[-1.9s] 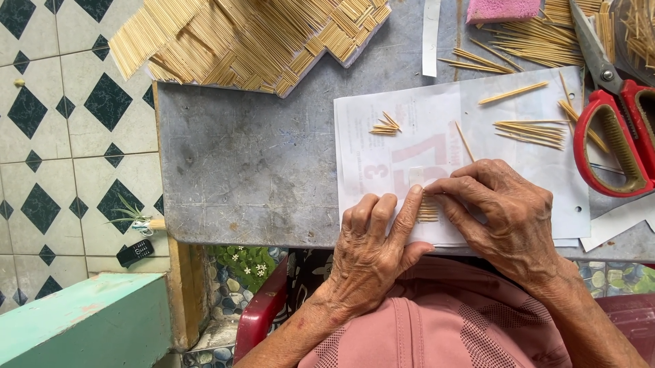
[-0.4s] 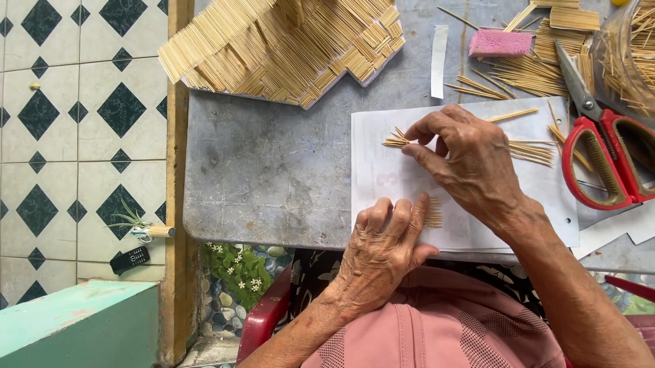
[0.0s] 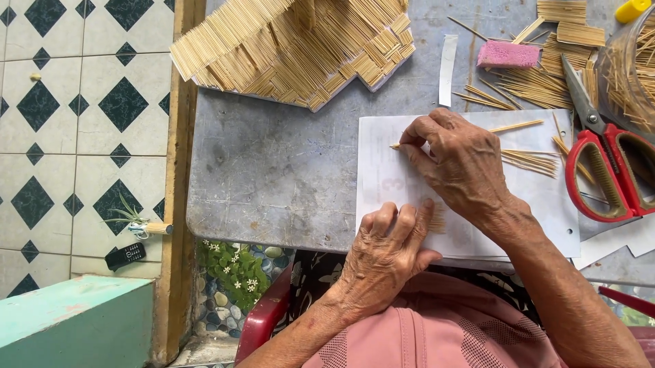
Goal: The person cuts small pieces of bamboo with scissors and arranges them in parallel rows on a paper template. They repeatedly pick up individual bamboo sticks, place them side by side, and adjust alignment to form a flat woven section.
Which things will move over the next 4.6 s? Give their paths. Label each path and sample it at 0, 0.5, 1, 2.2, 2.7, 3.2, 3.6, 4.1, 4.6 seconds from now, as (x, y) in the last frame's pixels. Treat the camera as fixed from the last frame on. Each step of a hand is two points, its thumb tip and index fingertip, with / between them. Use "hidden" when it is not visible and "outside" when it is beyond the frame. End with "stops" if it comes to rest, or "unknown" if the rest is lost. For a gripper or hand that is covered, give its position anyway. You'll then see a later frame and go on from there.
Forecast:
short cut bamboo piece: hidden (418, 139) (443, 187) (433, 197) stops
right hand: (406, 144)/(411, 143) (417, 140)/(414, 138) (459, 185)/(460, 187) (459, 197)/(446, 196) (451, 195)/(447, 192) (452, 197)/(443, 189) (447, 197)/(441, 191) (458, 199)/(454, 192) (452, 200)/(446, 192)

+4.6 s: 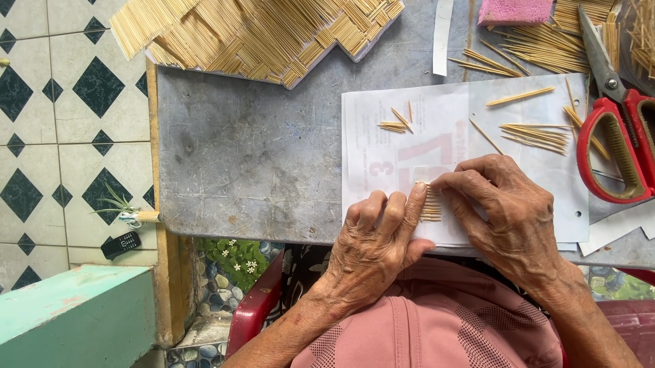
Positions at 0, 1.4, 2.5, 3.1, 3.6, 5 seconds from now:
long bamboo toothpick: (486, 137) (485, 136) (438, 183) (460, 155) (472, 150) (456, 152)
left hand: (434, 243)/(420, 188) (431, 240)/(420, 188) (440, 263)/(420, 188) stops
right hand: (446, 187)/(439, 179) (493, 151)/(510, 147) (470, 181)/(452, 176) (479, 170)/(473, 155) (442, 186)/(435, 179) (466, 154)/(472, 149)

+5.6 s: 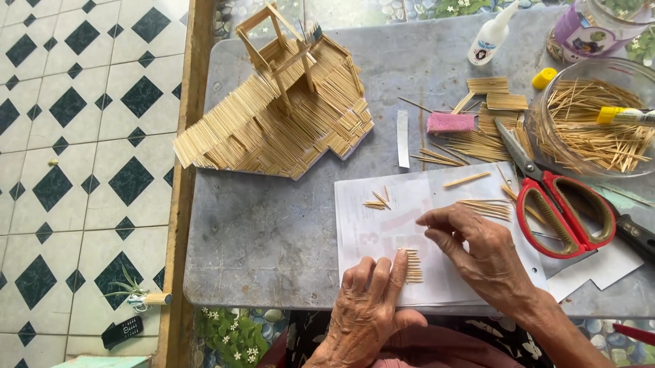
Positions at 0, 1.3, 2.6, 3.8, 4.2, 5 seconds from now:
long bamboo toothpick: (421, 225) (400, 243) (402, 241) (409, 210) stops
right hand: (427, 235)/(424, 221) (414, 241)/(422, 237) (415, 238)/(424, 232) (424, 238)/(413, 234) (417, 244)/(417, 241) (414, 243)/(411, 240)

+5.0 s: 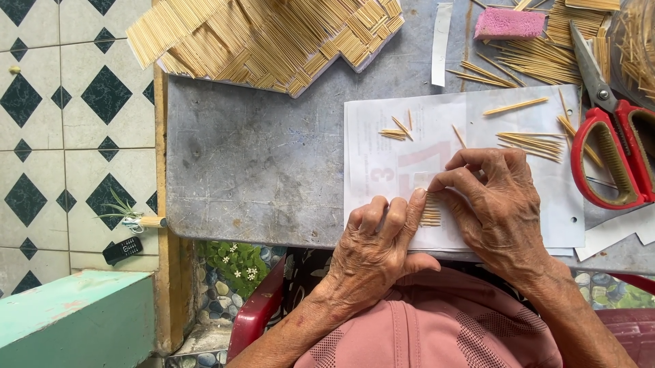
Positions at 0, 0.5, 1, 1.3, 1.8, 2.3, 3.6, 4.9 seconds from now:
long bamboo toothpick: (460, 138) (460, 138) (460, 138) (460, 138) (460, 138) (460, 138) (466, 145) (442, 187)
right hand: (440, 185)/(437, 181) (441, 187)/(438, 181) (433, 229)/(434, 190) (434, 228)/(439, 191) (438, 221)/(445, 188) (448, 196)/(444, 179) (472, 161)/(490, 157) (465, 182)/(454, 177)

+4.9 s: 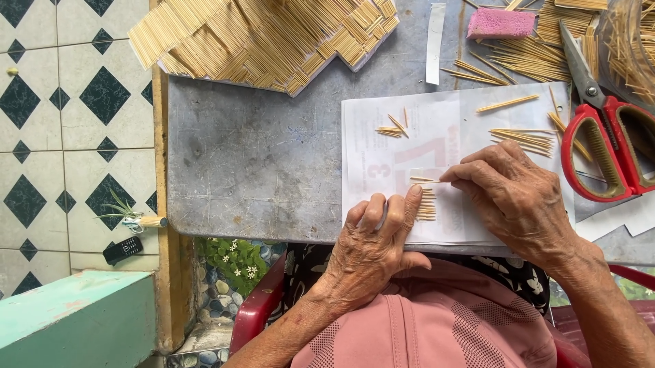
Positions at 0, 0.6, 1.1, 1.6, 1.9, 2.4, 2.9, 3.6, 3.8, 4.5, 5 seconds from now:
long bamboo toothpick: (434, 182) (435, 181) (445, 179) (462, 149) stops
right hand: (457, 178)/(447, 173) (457, 177)/(449, 175) (466, 175)/(458, 173) (448, 188)/(438, 182) (444, 190)/(437, 183) (445, 189)/(429, 181) (444, 190)/(433, 178) (442, 192)/(432, 181) (435, 188)/(430, 179) (438, 182)/(434, 173) (445, 185)/(442, 181)

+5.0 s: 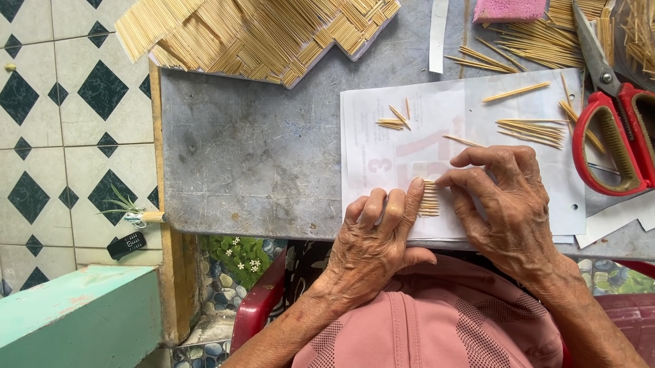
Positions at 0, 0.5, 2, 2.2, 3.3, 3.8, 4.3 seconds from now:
long bamboo toothpick: (465, 141) (465, 141) (455, 146) (448, 170) hidden hidden (461, 165)
right hand: (449, 181)/(446, 177) (453, 179)/(438, 175) (465, 143)/(481, 144) (459, 163)/(472, 161) (479, 186)/(436, 169) (476, 186)/(430, 173) (476, 169)/(457, 155)

